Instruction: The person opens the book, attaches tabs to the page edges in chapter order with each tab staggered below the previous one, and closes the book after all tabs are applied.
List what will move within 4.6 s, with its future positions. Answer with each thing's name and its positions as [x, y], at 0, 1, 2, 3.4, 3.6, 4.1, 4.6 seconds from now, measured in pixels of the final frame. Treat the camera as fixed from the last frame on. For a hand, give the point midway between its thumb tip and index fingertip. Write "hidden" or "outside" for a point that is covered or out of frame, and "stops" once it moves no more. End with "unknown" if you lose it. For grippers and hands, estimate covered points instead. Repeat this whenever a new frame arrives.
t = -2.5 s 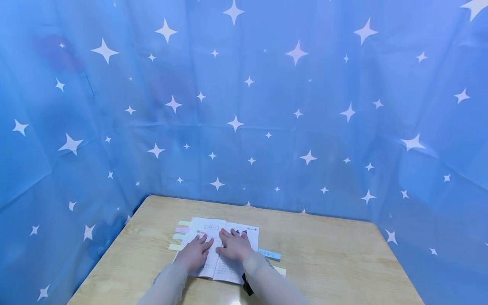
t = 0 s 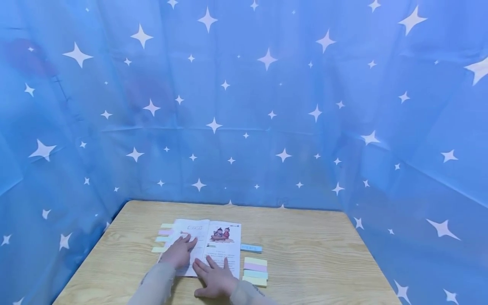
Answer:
left hand: [197, 246] [199, 245] [200, 244] [248, 246] [249, 248] [248, 249] [247, 241]

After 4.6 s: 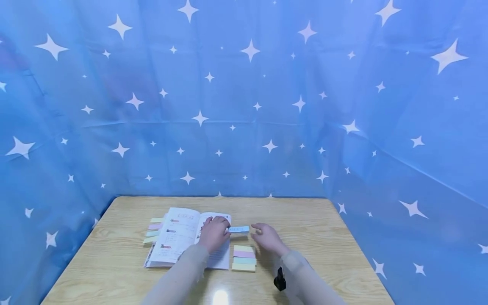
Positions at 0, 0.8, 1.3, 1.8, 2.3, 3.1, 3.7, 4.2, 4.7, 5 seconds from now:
blue sticky note pad: [238, 230] [236, 229] [237, 229] [237, 231] [243, 260] [246, 278] stops
blue sticky tab with writing: [239, 229] [238, 229] [238, 227] [240, 227] [248, 224] [241, 236] [234, 246] [232, 248] [233, 252] [233, 252]
left hand: [236, 231] [236, 230] [236, 232] [233, 234] [238, 260] [239, 280] [229, 261] [228, 255] [231, 258] [232, 260]
right hand: [258, 230] [252, 226] [252, 226] [257, 224] [264, 223] [258, 236] [250, 245] [248, 249] stops

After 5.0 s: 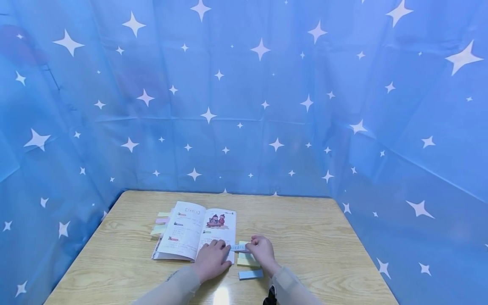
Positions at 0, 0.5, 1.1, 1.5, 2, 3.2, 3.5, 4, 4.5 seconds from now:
left hand: [237, 255] [238, 255] [234, 254] [234, 254] [239, 252] [216, 247] [204, 258] [199, 260] [184, 246]
right hand: [254, 248] [255, 247] [243, 260] [236, 276] [236, 274] [223, 274] [214, 272] [214, 269] [214, 266]

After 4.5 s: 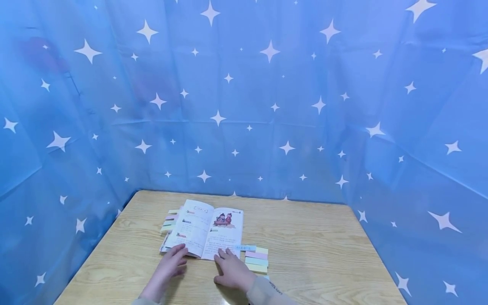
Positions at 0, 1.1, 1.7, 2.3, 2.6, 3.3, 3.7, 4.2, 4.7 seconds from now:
pink illustrated book: [206, 230] [204, 227] [206, 226] [213, 225] [219, 228] [222, 227] [223, 229] [224, 229] [218, 228]
left hand: [191, 247] [179, 236] [186, 234] [201, 232] [211, 232] [230, 241] [235, 246] [236, 248] [231, 247]
right hand: [220, 269] [217, 265] [231, 271] [234, 273] [234, 274] [235, 274] [236, 271] [233, 266] [228, 266]

